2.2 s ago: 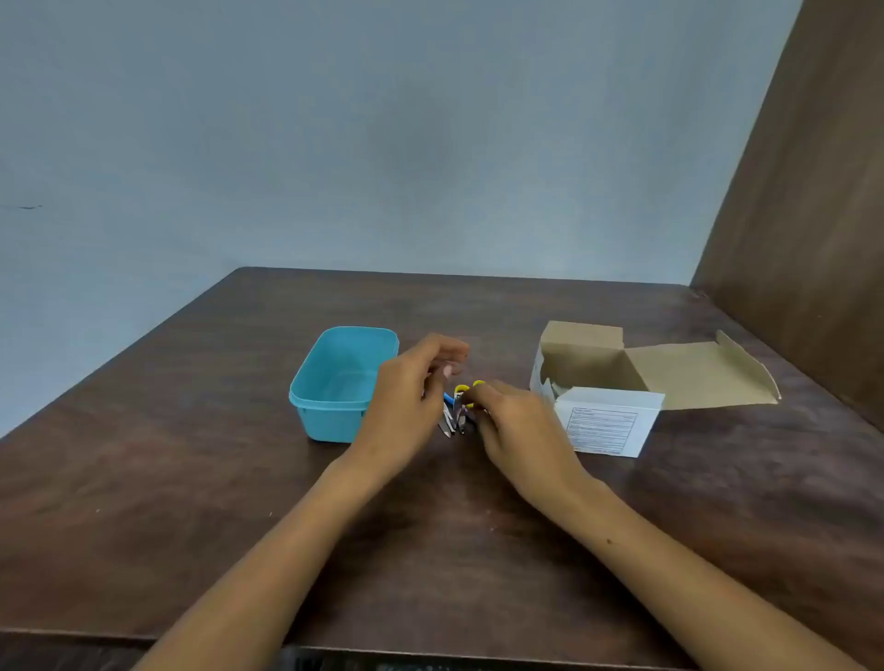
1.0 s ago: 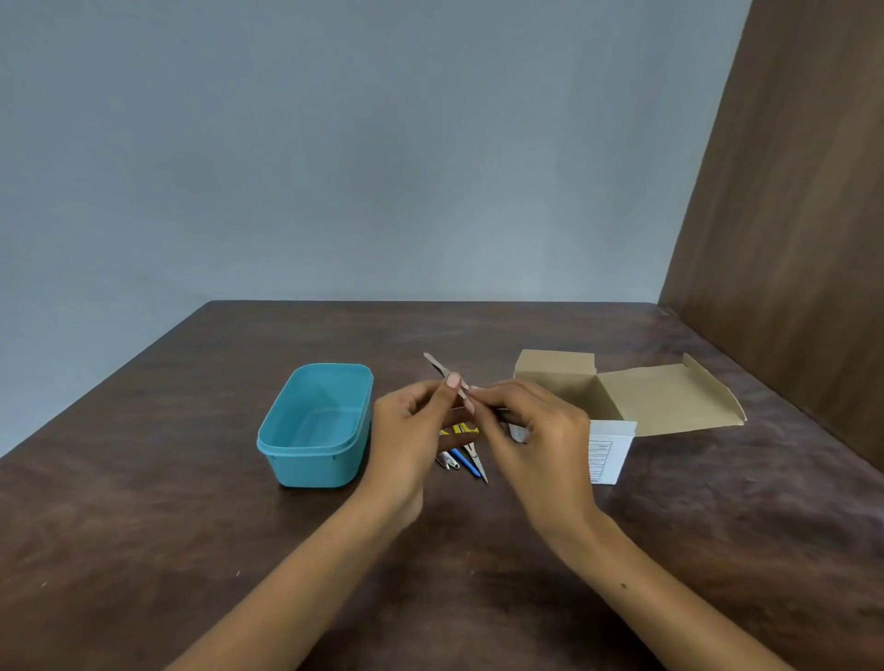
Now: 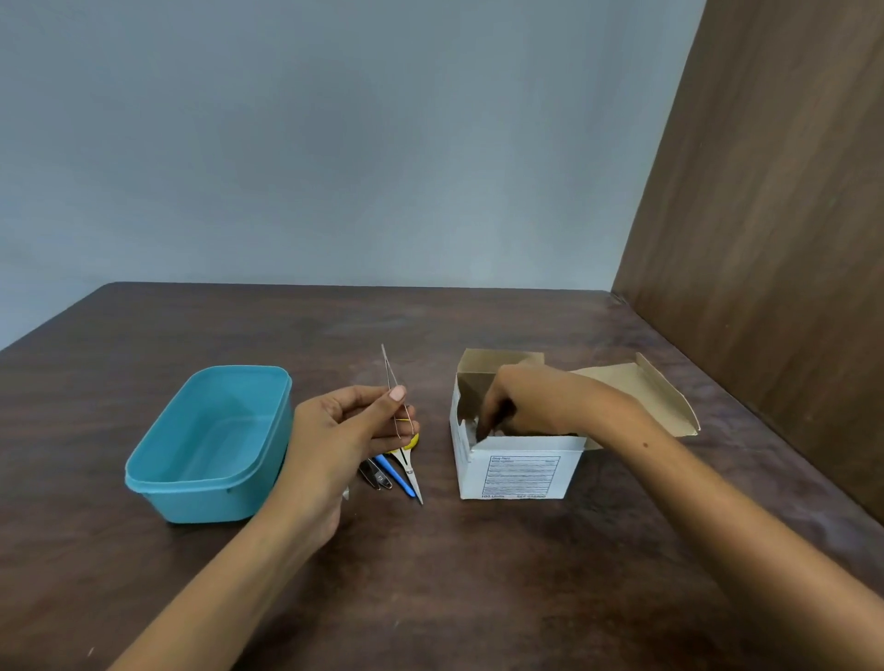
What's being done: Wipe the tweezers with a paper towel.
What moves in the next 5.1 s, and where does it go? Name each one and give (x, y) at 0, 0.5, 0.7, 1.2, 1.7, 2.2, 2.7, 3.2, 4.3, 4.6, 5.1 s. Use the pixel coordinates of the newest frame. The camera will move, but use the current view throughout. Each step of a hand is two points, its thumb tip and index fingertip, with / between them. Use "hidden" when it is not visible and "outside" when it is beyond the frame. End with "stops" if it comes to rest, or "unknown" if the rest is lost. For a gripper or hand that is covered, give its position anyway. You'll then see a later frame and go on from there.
metal tweezers: (396, 396) (402, 396) (402, 398) (401, 397) (374, 426) (363, 435) (373, 440) (368, 439) (365, 439) (368, 440) (374, 451)
small white paper towel: hidden hidden hidden (494, 377) (416, 357) (380, 401) (368, 419) (362, 423) (374, 446) (374, 448) (373, 458)
left hand: (402, 391)/(407, 396) (408, 394)/(413, 402) (408, 395)/(415, 403) (407, 395)/(414, 400) (381, 440)/(394, 436) (357, 448)/(380, 439) (369, 462)/(384, 436) (366, 460)/(380, 437) (364, 461)/(379, 433) (367, 461)/(385, 438) (377, 471)/(389, 450)
right hand: (504, 420)/(476, 430) (484, 428)/(459, 422) (496, 424)/(463, 431) (501, 372)/(497, 358) (407, 356)/(415, 356) (394, 401)/(387, 387) (396, 431)/(367, 416) (398, 432)/(366, 420) (395, 450)/(371, 443) (396, 450)/(372, 443) (403, 470)/(373, 453)

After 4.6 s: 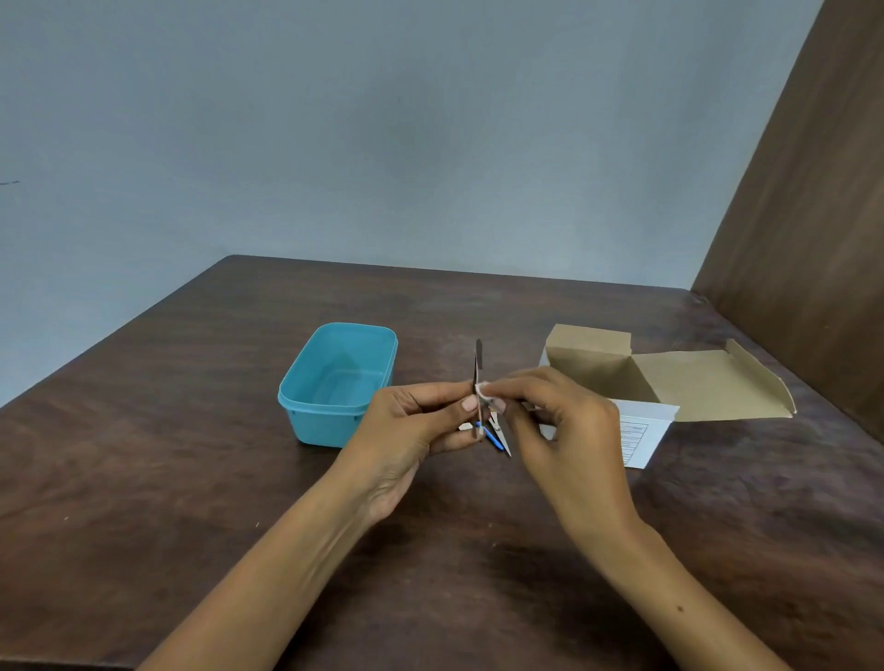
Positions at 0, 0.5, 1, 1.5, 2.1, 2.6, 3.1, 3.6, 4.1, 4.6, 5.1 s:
metal tweezers: (478, 386) (481, 396) (477, 395) (480, 397) (487, 414) (480, 387) (481, 387) (483, 384) (492, 382) (486, 382) (485, 392)
small white paper towel: (483, 393) (481, 402) (476, 405) (478, 414) (492, 382) (500, 357) (488, 374) (487, 385) (497, 367) (485, 388) (476, 409)
left hand: (477, 403)/(492, 386) (483, 414)/(495, 396) (481, 409)/(491, 393) (483, 411)/(493, 396) (483, 423)/(490, 407) (476, 409)/(499, 396) (482, 412)/(501, 404) (480, 407)/(472, 383) (478, 406)/(494, 387) (481, 406)/(491, 382) (480, 412)/(496, 392)
right hand: (501, 397)/(483, 387) (507, 414)/(481, 398) (506, 420)/(479, 402) (511, 424)/(482, 408) (520, 403)/(495, 381) (507, 361)/(497, 338) (503, 376)/(496, 356) (501, 388)/(493, 370) (505, 359)/(506, 351) (493, 394)/(486, 382) (495, 411)/(481, 397)

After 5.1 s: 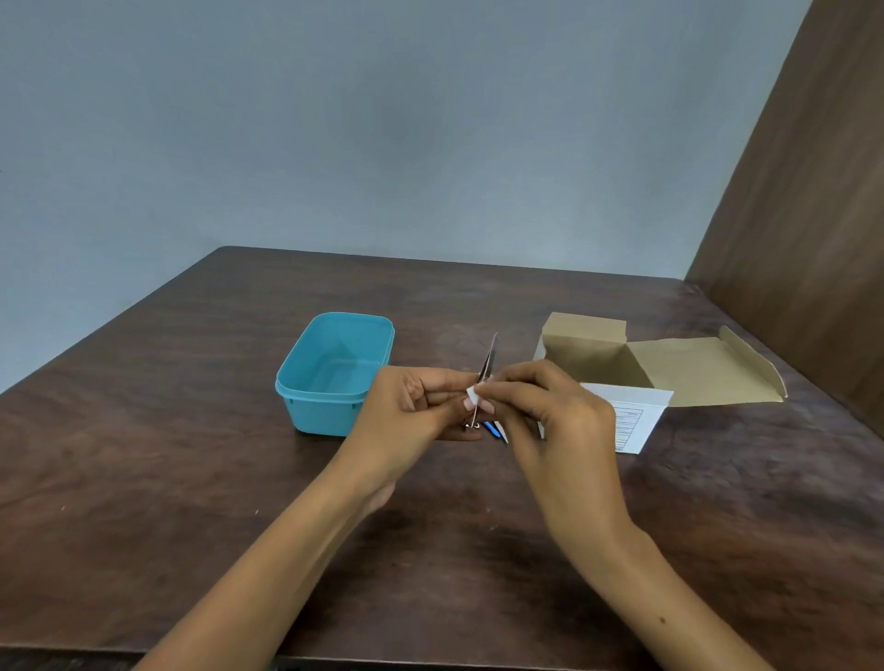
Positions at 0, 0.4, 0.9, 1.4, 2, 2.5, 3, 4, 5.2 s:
metal tweezers: (483, 379) (484, 380) (476, 370) (479, 365) (484, 365) (488, 372) (467, 370) (464, 372) (475, 391)
small white paper towel: (474, 396) (479, 377) (476, 417) (491, 380) (479, 389) (480, 392) (473, 416) (514, 397) (481, 393)
left hand: (478, 398)/(494, 379) (480, 402)/(495, 380) (473, 399)/(488, 375) (473, 397)/(489, 362) (475, 396)/(492, 364) (483, 396)/(495, 366) (470, 357)/(474, 370) (461, 354)/(467, 366) (477, 370)/(490, 386)
right hand: (493, 397)/(479, 384) (498, 380)/(482, 369) (489, 412)/(477, 403) (503, 376)/(496, 363) (481, 387)/(521, 374) (483, 390)/(531, 378) (480, 415)/(521, 405) (523, 391)/(545, 397) (482, 387)/(519, 387)

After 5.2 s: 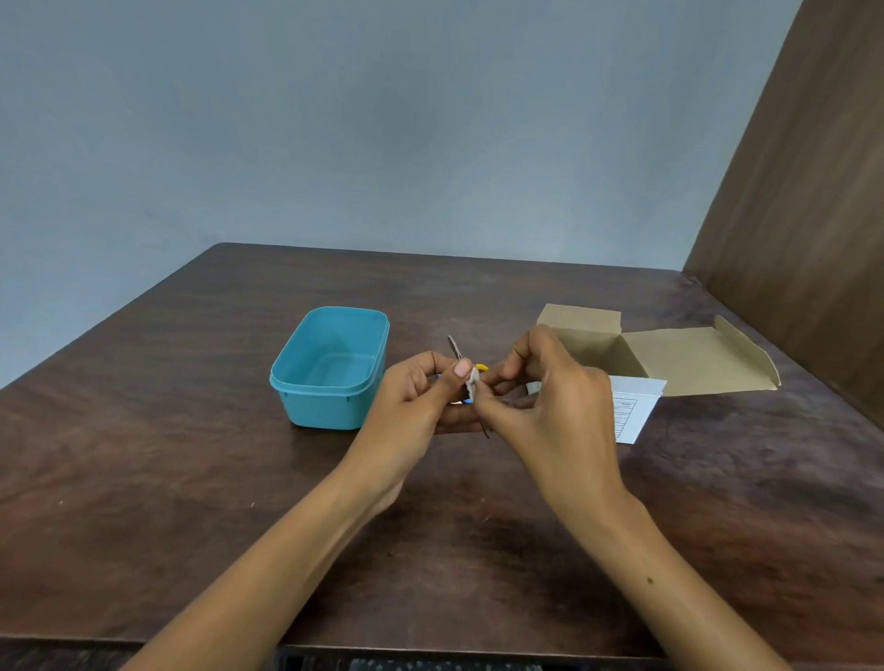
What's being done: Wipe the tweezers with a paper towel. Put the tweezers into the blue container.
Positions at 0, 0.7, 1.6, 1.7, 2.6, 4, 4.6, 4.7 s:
metal tweezers: (468, 382) (466, 381) (471, 384) (467, 381) (475, 402) (364, 372) hidden hidden
small white paper towel: (474, 383) (481, 409) (492, 422) (491, 418) (483, 363) (444, 365) (480, 360) (479, 362)
left hand: (470, 361)/(483, 377) (467, 363)/(479, 377) (467, 361)/(483, 373) (463, 359)/(478, 370) (479, 375)/(498, 383) (365, 309)/(353, 319) (430, 384)/(454, 369) (426, 392)/(445, 378)
right hand: (474, 378)/(511, 377) (477, 413)/(514, 405) (498, 434)/(534, 428) (492, 425)/(534, 421) (491, 360)/(488, 349) (451, 362)/(449, 362) (482, 345)/(483, 362) (482, 348)/(484, 364)

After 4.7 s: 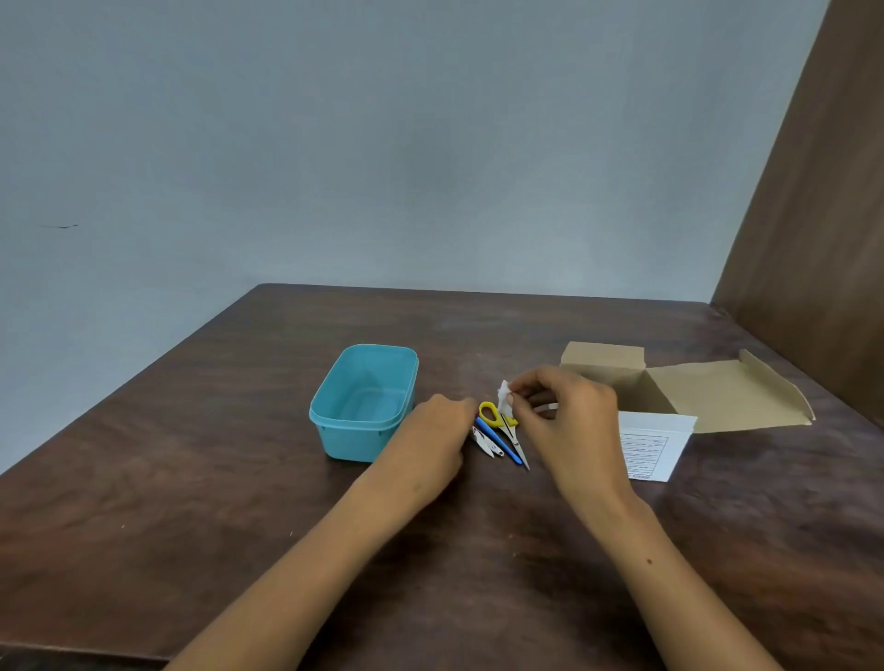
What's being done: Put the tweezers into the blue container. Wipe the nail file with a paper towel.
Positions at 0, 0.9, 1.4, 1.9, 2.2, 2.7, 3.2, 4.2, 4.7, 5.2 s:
small white paper towel: (504, 398) (503, 402) (516, 373) (502, 387) (502, 381) (507, 384) (496, 375) (507, 379) (495, 410) (491, 407)
blue-handled nail file: hidden (489, 473) (488, 381) (501, 359) (500, 356) (496, 350) (502, 357) (508, 371) (494, 381) (487, 374)
left hand: (453, 426)/(471, 413) (455, 451)/(468, 441) (470, 407)/(469, 392) (495, 400)/(487, 383) (495, 396)/(486, 377) (491, 392)/(478, 375) (493, 399)/(461, 393) (499, 389)/(500, 366) (489, 377)/(494, 375) (481, 368)/(489, 375)
right hand: (507, 385)/(509, 400) (512, 393)/(508, 404) (526, 369)/(525, 361) (506, 385)/(507, 375) (490, 384)/(500, 373) (508, 380)/(528, 377) (494, 386)/(519, 363) (501, 383)/(554, 360) (492, 419)/(539, 390) (484, 416)/(537, 391)

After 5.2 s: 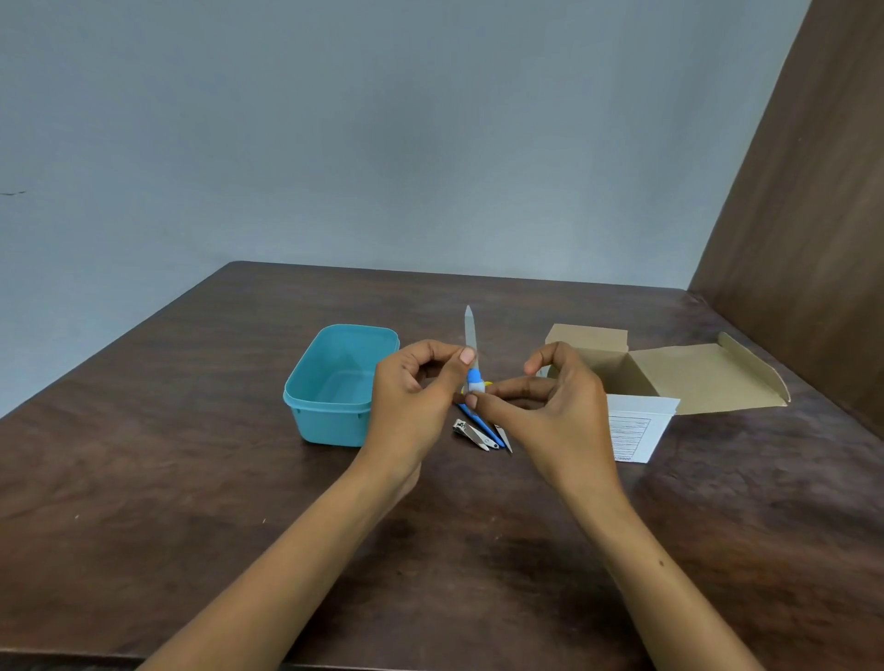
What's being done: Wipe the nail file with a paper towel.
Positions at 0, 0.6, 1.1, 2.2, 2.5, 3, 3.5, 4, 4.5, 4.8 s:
small white paper towel: (475, 389) (478, 377) (472, 375) (473, 397) (524, 351) (506, 352) (486, 367) (484, 367) (489, 360) (511, 341)
blue-handled nail file: (472, 354) (476, 363) (472, 361) (454, 328) (479, 365) (487, 385) stops
left hand: (466, 349)/(473, 356) (470, 353)/(478, 362) (468, 352)/(474, 362) (458, 343)/(466, 356) (471, 381)/(475, 385) (483, 395)/(488, 394) stops
right hand: (468, 398)/(523, 372) (468, 383)/(520, 362) (462, 384)/(515, 363) (467, 406)/(524, 383) (522, 354)/(535, 345) (517, 351)/(515, 349) (505, 379)/(497, 373) (499, 379)/(492, 376) (497, 373)/(495, 368) (530, 351)/(517, 344)

